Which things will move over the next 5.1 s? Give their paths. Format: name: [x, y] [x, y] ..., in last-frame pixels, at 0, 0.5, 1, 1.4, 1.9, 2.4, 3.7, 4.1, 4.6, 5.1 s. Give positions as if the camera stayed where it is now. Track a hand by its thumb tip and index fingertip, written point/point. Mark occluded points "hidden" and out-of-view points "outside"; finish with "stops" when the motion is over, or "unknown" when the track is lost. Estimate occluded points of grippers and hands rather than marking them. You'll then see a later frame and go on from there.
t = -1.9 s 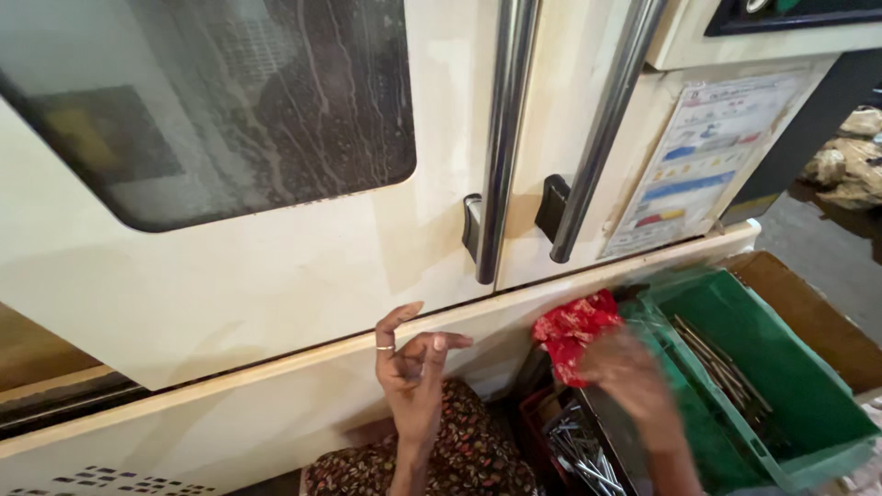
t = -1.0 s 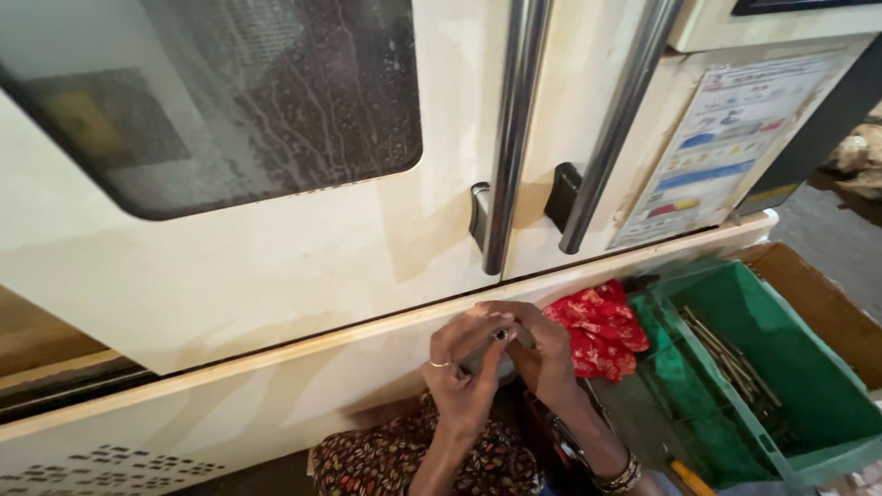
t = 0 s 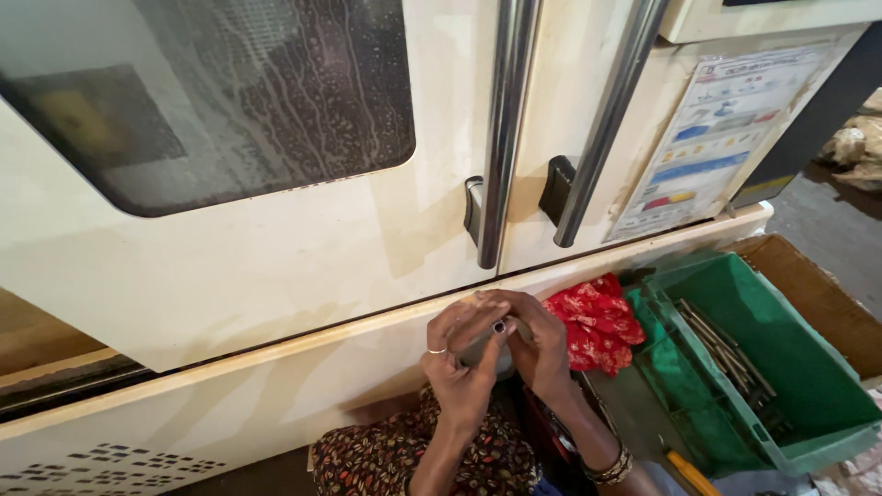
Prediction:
short steel tube: [500, 328] [489, 325] [473, 307] [505, 335] [469, 337] [452, 333] [456, 336] [442, 327] [444, 327] [424, 326]
yellow deburring tool: [692, 474] [692, 474] [692, 474] [692, 461] [640, 422] [553, 441] [493, 361] [529, 342] [469, 392] [523, 361]
left hand: [501, 332]/[468, 299] [495, 319]/[502, 291] [482, 310]/[506, 304] [531, 336]/[536, 328] [501, 302]/[494, 307] [479, 295]/[472, 304] [471, 291]/[470, 295] [461, 282]/[472, 301] [460, 283]/[467, 296] [436, 280]/[454, 298]
right hand: [498, 318]/[492, 294] [500, 338]/[495, 315] [582, 410]/[605, 398] [672, 474]/[664, 448] [610, 427]/[584, 369] [582, 413]/[581, 377] [531, 325]/[540, 289] [561, 318]/[582, 281] [502, 367]/[519, 350] [557, 343]/[580, 314]

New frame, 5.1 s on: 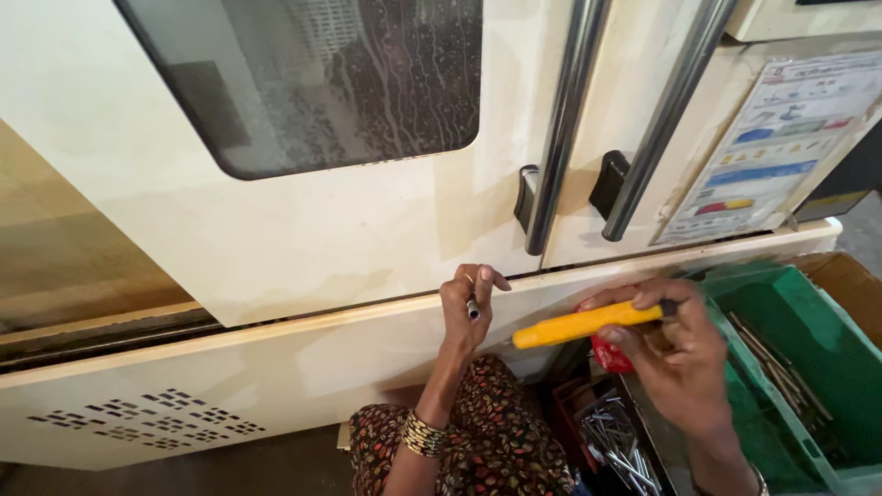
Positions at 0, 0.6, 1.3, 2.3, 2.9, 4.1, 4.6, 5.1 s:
short steel tube: [473, 309] [528, 443] [507, 280] [602, 358] outside hidden hidden hidden
yellow deburring tool: [593, 321] [655, 319] [692, 364] [694, 426] stops
left hand: [488, 264]/[502, 285] [564, 384]/[562, 390] [532, 257]/[543, 280] [583, 325]/[537, 262] [532, 203]/[466, 163] [502, 187]/[470, 172] [546, 169]/[538, 151] [560, 164]/[554, 145]
right hand: [610, 328]/[636, 301] [667, 331]/[700, 300] [695, 379]/[707, 376] [594, 371]/[583, 358] outside [853, 389]/[854, 395] [721, 311]/[734, 307] [706, 311]/[707, 314]

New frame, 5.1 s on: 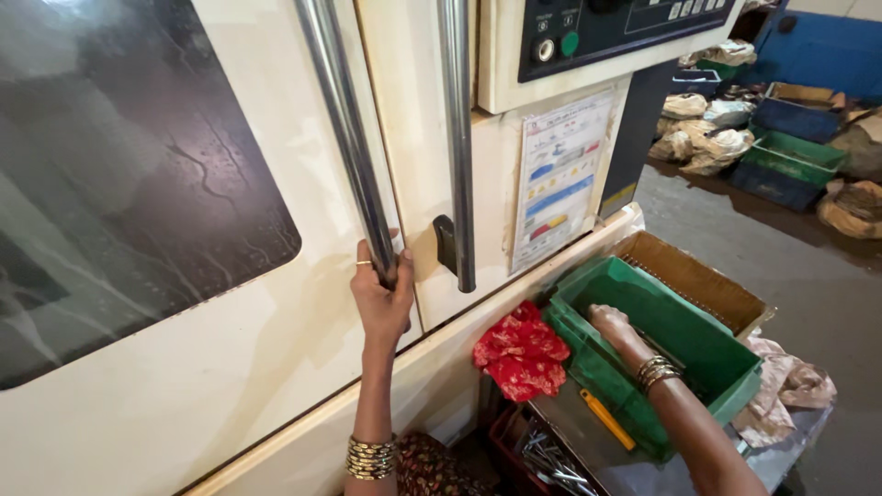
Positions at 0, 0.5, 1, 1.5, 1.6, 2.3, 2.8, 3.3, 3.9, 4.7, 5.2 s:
short steel tube: hidden hidden hidden [573, 276] [544, 285] [510, 317] [475, 377] [483, 386] [477, 369] [470, 345] [443, 393]
red patterned cloth: [521, 353] [521, 353] [521, 353] [521, 353] [521, 353] [521, 353] [520, 367] [514, 395] [484, 393] [457, 417] [479, 431]
left hand: [404, 250]/[394, 234] [401, 253]/[389, 235] [404, 255]/[391, 237] [400, 261]/[384, 241] [399, 262]/[383, 242] [452, 341]/[446, 306] [480, 398]/[494, 415] [489, 409]/[494, 422] [504, 444]/[505, 412] [484, 426]/[478, 427] [451, 396]/[454, 367]
right hand: [586, 312]/[588, 313] [591, 318]/[590, 322] [589, 323]/[590, 326] [579, 288]/[593, 265] [557, 291]/[566, 265] [529, 296]/[517, 287] [511, 327]/[497, 332] [524, 363]/[514, 359] [509, 333]/[485, 339] [486, 367]/[468, 370] [472, 383]/[459, 402]

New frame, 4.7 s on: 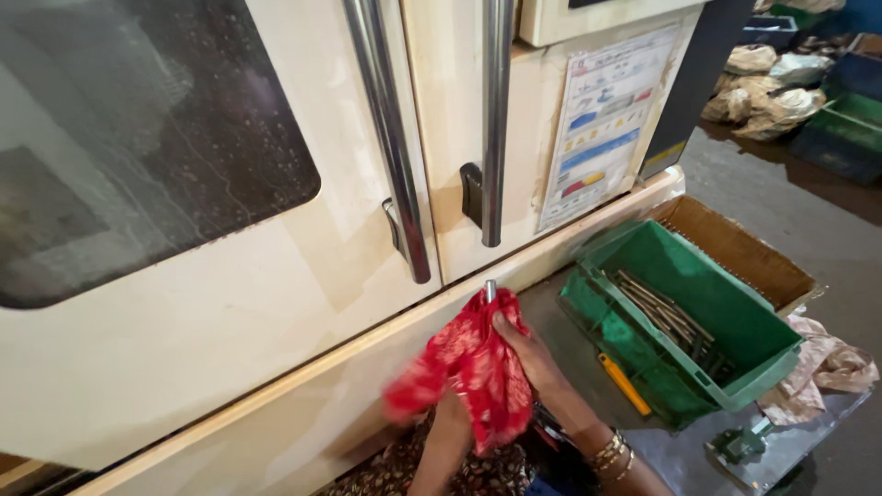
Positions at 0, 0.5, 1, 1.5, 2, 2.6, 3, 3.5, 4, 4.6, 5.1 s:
short steel tube: [489, 298] [460, 343] [436, 355] [435, 363] [339, 383] [404, 364] [525, 296] [625, 258] [617, 269] stops
red patterned cloth: [471, 368] [493, 382] [480, 404] [469, 411] [559, 256] [551, 308] stops
left hand: [499, 379]/[493, 379] [471, 345]/[474, 317] [447, 341]/[473, 331] [422, 343]/[443, 358] [288, 367]/[327, 343] [397, 349]/[407, 330] [416, 314]/[387, 282] [416, 152]/[437, 147] [432, 162]/[440, 180] [430, 164]/[437, 175] [428, 167]/[433, 175]
right hand: [505, 322]/[485, 323] [489, 336]/[474, 353] [471, 359]/[463, 369] [457, 374]/[458, 388] [533, 277]/[555, 242] [475, 358]/[455, 331] [527, 298]/[521, 292] [616, 256]/[616, 259] [608, 266]/[619, 272] stops

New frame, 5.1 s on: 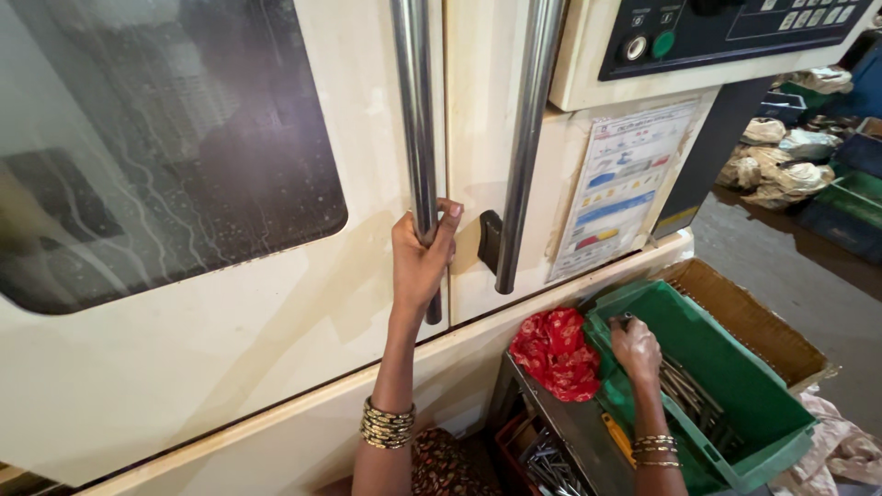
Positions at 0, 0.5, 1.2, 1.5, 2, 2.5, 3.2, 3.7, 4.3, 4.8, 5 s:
short steel tube: [624, 321] [633, 322] [632, 319] [637, 314] [641, 314] [637, 315] [640, 316] [642, 314] [641, 311] [636, 316] [628, 322]
cream sliding machine door with window and bar handle: [226, 263] [226, 263] [226, 263] [226, 263] [226, 263] [226, 263] [226, 263] [226, 263] [221, 285] [84, 316] outside
left hand: [457, 208]/[460, 215] [459, 210]/[459, 218] [459, 213]/[459, 219] [460, 210]/[461, 218] [463, 211]/[464, 214] [463, 214]/[463, 210] [470, 215]/[469, 211] [474, 209]/[472, 212] [460, 215]/[450, 248] [342, 238]/[353, 240] [270, 257]/[281, 269]
right hand: [614, 320]/[623, 324] [618, 319]/[630, 322] [619, 315]/[635, 320] [622, 313]/[636, 320] [627, 312]/[639, 317] [621, 314]/[638, 318] [617, 310]/[638, 320] [622, 305]/[646, 317] [627, 315]/[645, 322] [620, 314]/[641, 323] [611, 317]/[633, 327]

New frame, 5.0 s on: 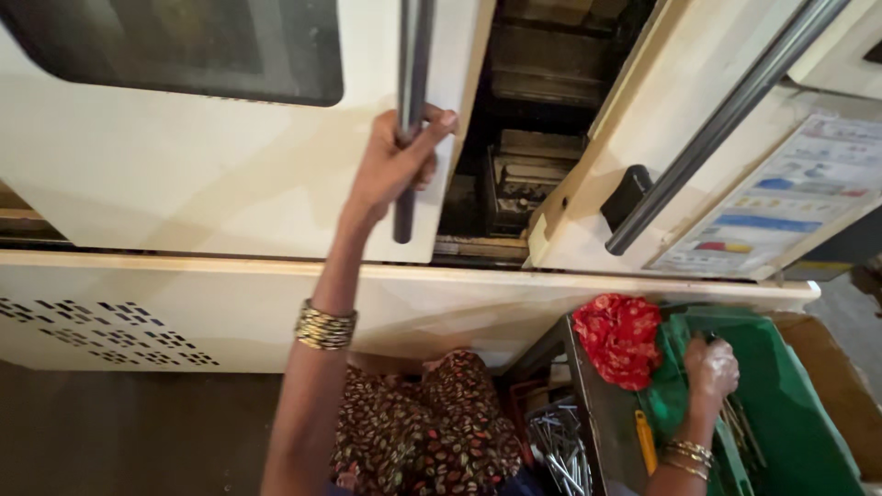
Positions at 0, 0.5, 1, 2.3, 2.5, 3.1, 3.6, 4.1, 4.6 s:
short steel tube: [710, 339] [722, 360] [488, 212] [189, 39] [186, 44] [179, 50] [180, 51] [182, 61] [185, 68]
short steel tube: hidden hidden hidden [398, 4] [399, 12] [425, 26] [417, 13] [429, 18] [429, 17]
cream sliding machine door with window and bar handle: [220, 98] [95, 86] [34, 77] [10, 45] stops
left hand: [450, 120]/[449, 136] [293, 20]/[308, 68] [201, 9]/[217, 61] [201, 40]/[153, 16] [196, 51]/[153, 30] [189, 57]/[146, 35] [188, 60]/[150, 42] [191, 68]/[154, 56] [195, 75]/[152, 55]
right hand: [695, 327]/[711, 346] [724, 368]/[714, 363] [530, 199]/[511, 213] [411, 22]/[403, 35] [406, 9]/[402, 24] [407, 9]/[404, 14] [416, 5]/[414, 21] [431, 11]/[428, 19] [430, 9]/[428, 16]

